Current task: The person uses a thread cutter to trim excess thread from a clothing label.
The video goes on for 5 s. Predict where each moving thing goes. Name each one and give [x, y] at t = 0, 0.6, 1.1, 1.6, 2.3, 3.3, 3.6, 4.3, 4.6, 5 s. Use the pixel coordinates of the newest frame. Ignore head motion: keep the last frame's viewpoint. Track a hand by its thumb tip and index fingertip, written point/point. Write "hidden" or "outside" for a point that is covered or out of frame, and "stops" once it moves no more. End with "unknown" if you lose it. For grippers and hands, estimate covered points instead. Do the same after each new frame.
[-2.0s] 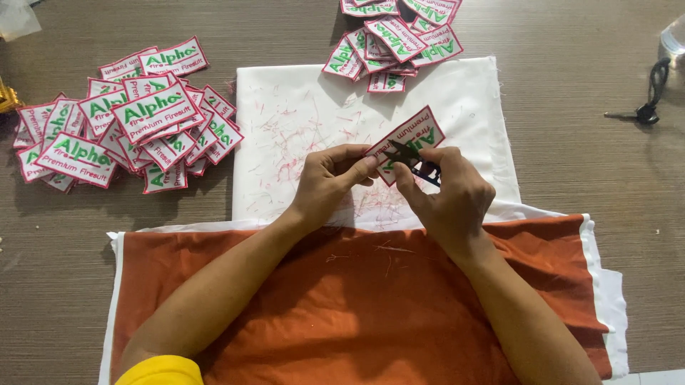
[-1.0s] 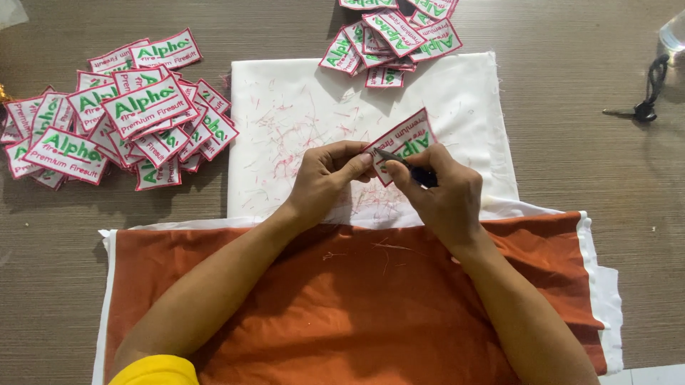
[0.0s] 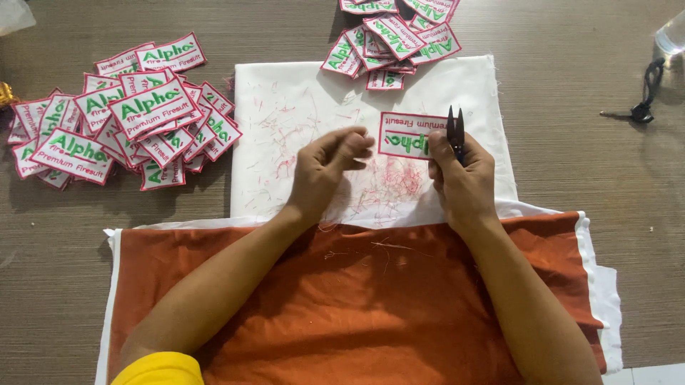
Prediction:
red-bordered Alpha clothing label: [415, 137] [395, 151] [396, 166] [397, 168] [398, 169] [364, 181] [365, 176] [347, 150] [335, 137] [367, 154]
black thread cutter: [456, 136] [411, 158] [405, 164] [416, 173] [434, 160] [415, 173] [419, 170] [393, 175] [449, 150] [424, 151]
left hand: [357, 137]/[366, 130] [365, 154]/[370, 142] [362, 158]/[373, 147] [366, 162]/[376, 154] [367, 160]/[376, 154] [373, 177]/[371, 177] [373, 176]/[370, 175] [320, 137]/[321, 124] [306, 131]/[305, 120] [340, 140]/[343, 133]
right hand: [434, 129]/[432, 151] [398, 160]/[417, 144] [392, 164]/[411, 153] [396, 165]/[411, 160] [412, 155]/[430, 149] [393, 164]/[404, 174] [401, 160]/[408, 174] [354, 197]/[362, 187] [432, 142]/[409, 174] [392, 151]/[390, 157]

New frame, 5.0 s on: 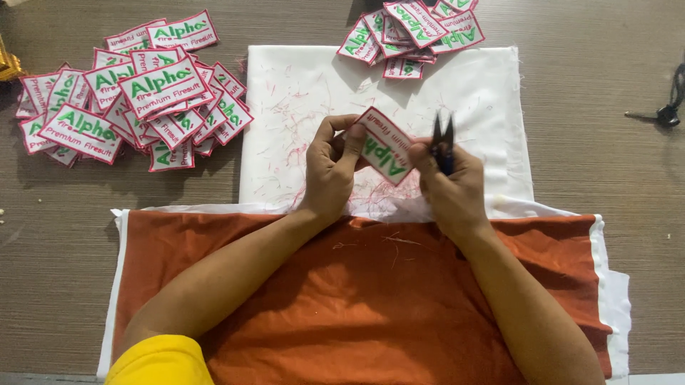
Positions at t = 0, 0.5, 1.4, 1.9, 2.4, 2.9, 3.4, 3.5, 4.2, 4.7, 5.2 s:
red-bordered Alpha clothing label: [383, 145] [406, 146] [399, 162] [399, 165] [400, 167] [394, 147] [399, 154] [400, 156] [399, 162] [387, 143] [385, 142]
black thread cutter: [443, 145] [471, 140] [459, 146] [458, 145] [458, 146] [461, 144] [462, 146] [462, 146] [465, 145] [431, 148] [417, 150]
left hand: [356, 130]/[359, 122] [375, 140]/[378, 135] [346, 130]/[383, 139] [354, 133]/[386, 144] [381, 143]/[390, 144] [372, 139]/[372, 129] [382, 150]/[380, 131] [382, 152]/[383, 133] [395, 170]/[402, 164] [391, 152]/[394, 143] [388, 148]/[392, 144]
right hand: [409, 144]/[407, 150] [447, 129]/[440, 129] [435, 136]/[430, 137] [435, 138]/[430, 139] [437, 137]/[429, 139] [435, 140]/[434, 136] [438, 138]/[437, 135] [439, 138]/[436, 135] [450, 135]/[447, 126] [412, 146]/[432, 132] [409, 150]/[422, 135]

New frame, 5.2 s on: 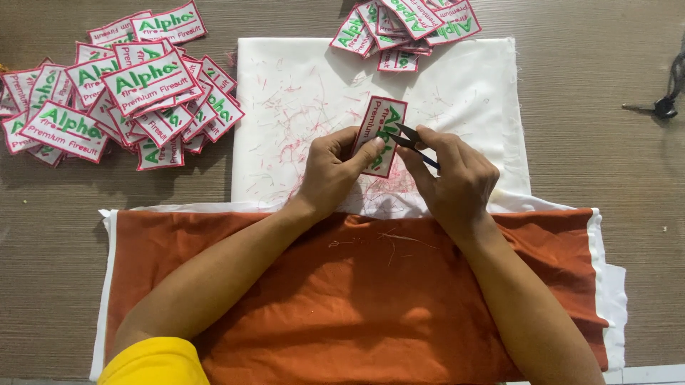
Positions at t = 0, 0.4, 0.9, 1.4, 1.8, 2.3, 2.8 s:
black thread cutter: [412, 144] [410, 146] [420, 148] [413, 152] [413, 153] [419, 154] [438, 149]
left hand: [383, 142]/[386, 138] [382, 145]/[386, 143] [384, 142]/[389, 138] [382, 143]/[376, 104] [383, 148]/[373, 107] [386, 148]/[376, 109] [375, 137]/[385, 128]
right hand: [404, 144]/[418, 129] [401, 151]/[415, 135] [404, 153]/[423, 139] [399, 155]/[418, 142] [399, 157]/[416, 144] [406, 152]/[418, 146] [418, 145]/[421, 146]

